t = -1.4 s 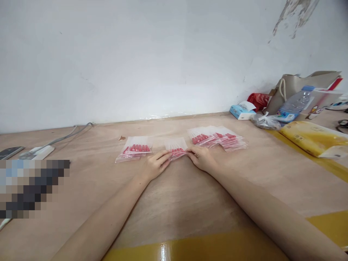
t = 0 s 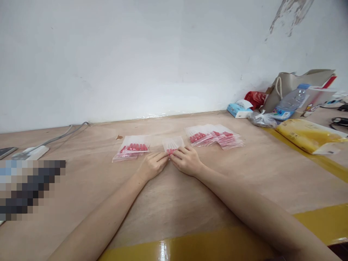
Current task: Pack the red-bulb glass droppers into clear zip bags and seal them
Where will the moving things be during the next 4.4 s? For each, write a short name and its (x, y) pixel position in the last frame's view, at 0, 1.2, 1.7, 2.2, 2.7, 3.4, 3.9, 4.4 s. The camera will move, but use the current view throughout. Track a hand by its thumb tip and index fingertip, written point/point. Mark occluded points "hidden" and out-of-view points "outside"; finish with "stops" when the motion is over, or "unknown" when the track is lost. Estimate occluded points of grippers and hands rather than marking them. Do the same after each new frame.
clear zip bag of red-bulb droppers: (173, 146) (165, 145) (146, 146) (150, 145) stops
clear zip bag of red-bulb droppers: (196, 134) (196, 134) (186, 140) (175, 144) stops
left hand: (168, 158)/(171, 158) (158, 153)/(158, 154) (149, 154)/(143, 152) (171, 155)/(172, 154) (168, 155)/(172, 152) (168, 154)/(169, 156) stops
right hand: (173, 157)/(172, 158) (185, 152)/(187, 143) (189, 153)/(182, 146) (191, 152)/(181, 145) (187, 150)/(185, 151) (179, 153)/(177, 152) (176, 155)/(175, 155) (185, 150)/(184, 153)

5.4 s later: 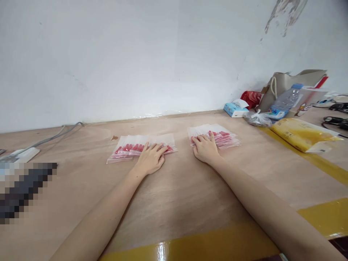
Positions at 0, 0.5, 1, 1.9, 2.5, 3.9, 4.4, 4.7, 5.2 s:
clear zip bag of red-bulb droppers: (165, 144) (164, 144) (152, 143) (151, 143) (151, 143) (151, 143) (151, 143) hidden hidden
clear zip bag of red-bulb droppers: (198, 135) (189, 138) (180, 141) (179, 140) (180, 143) (178, 144) (177, 144) (174, 143) (165, 142)
clear zip bag of red-bulb droppers: hidden hidden (204, 134) (204, 134) (204, 134) (204, 134) (204, 134) (202, 134) (185, 140)
left hand: (164, 154)/(170, 148) (153, 149)/(166, 143) (164, 155)/(165, 150) (175, 154)/(178, 151) (173, 152)/(174, 153) (173, 153)/(172, 156) (171, 152)/(174, 153) (164, 147)/(168, 149) (180, 155)/(180, 149)
right hand: (195, 145)/(192, 139) (189, 147)/(184, 142) (190, 152)/(180, 143) (192, 147)/(188, 147) (193, 147)/(192, 149) (193, 146)/(194, 150) (197, 148)/(197, 143) (207, 144)/(202, 139) (188, 151)/(183, 144)

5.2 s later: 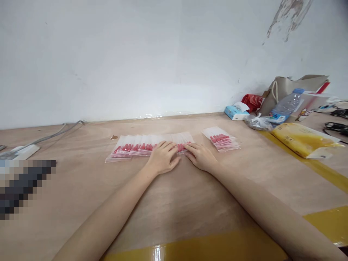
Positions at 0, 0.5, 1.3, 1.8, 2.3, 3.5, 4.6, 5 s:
clear zip bag of red-bulb droppers: (184, 142) (184, 141) (183, 142) (183, 142) (183, 142) (181, 143) (170, 143) (157, 142)
clear zip bag of red-bulb droppers: (217, 136) (217, 136) (217, 136) (217, 136) (217, 136) (214, 134) (191, 141) (185, 146)
left hand: (179, 157)/(179, 151) (180, 155)/(179, 150) (179, 150)/(177, 152) (178, 149)/(176, 152) (179, 150)/(177, 153) (175, 150)/(178, 148) (179, 156)/(180, 146) (170, 150)/(166, 150)
right hand: (187, 153)/(182, 146) (192, 148)/(186, 146) (194, 154)/(193, 148) (198, 148)/(198, 151) (187, 151)/(187, 151) (202, 145)/(203, 143) (195, 148)/(190, 142) (199, 155)/(188, 143)

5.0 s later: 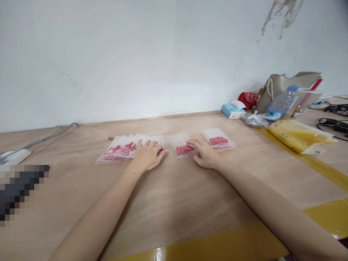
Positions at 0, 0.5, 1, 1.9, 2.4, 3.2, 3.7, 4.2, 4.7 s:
clear zip bag of red-bulb droppers: (183, 146) (181, 144) (182, 144) (181, 144) (180, 144) (180, 146) (178, 144) (177, 143) (163, 144)
clear zip bag of red-bulb droppers: (217, 138) (217, 138) (217, 138) (217, 138) (217, 138) (217, 138) (217, 138) (214, 137) (189, 143)
left hand: (167, 151)/(164, 151) (176, 155)/(181, 150) (174, 152)/(177, 152) (176, 154)/(176, 156) (178, 154)/(178, 156) (176, 155)/(177, 156) (173, 154)/(174, 156) (168, 148)/(175, 149) (171, 152)/(171, 147)
right hand: (197, 155)/(186, 143) (193, 149)/(187, 147) (195, 150)/(192, 150) (188, 152)/(186, 152) (182, 154)/(182, 157) (187, 152)/(190, 154) (194, 150)/(197, 151) (210, 147)/(210, 142) (191, 153)/(185, 144)

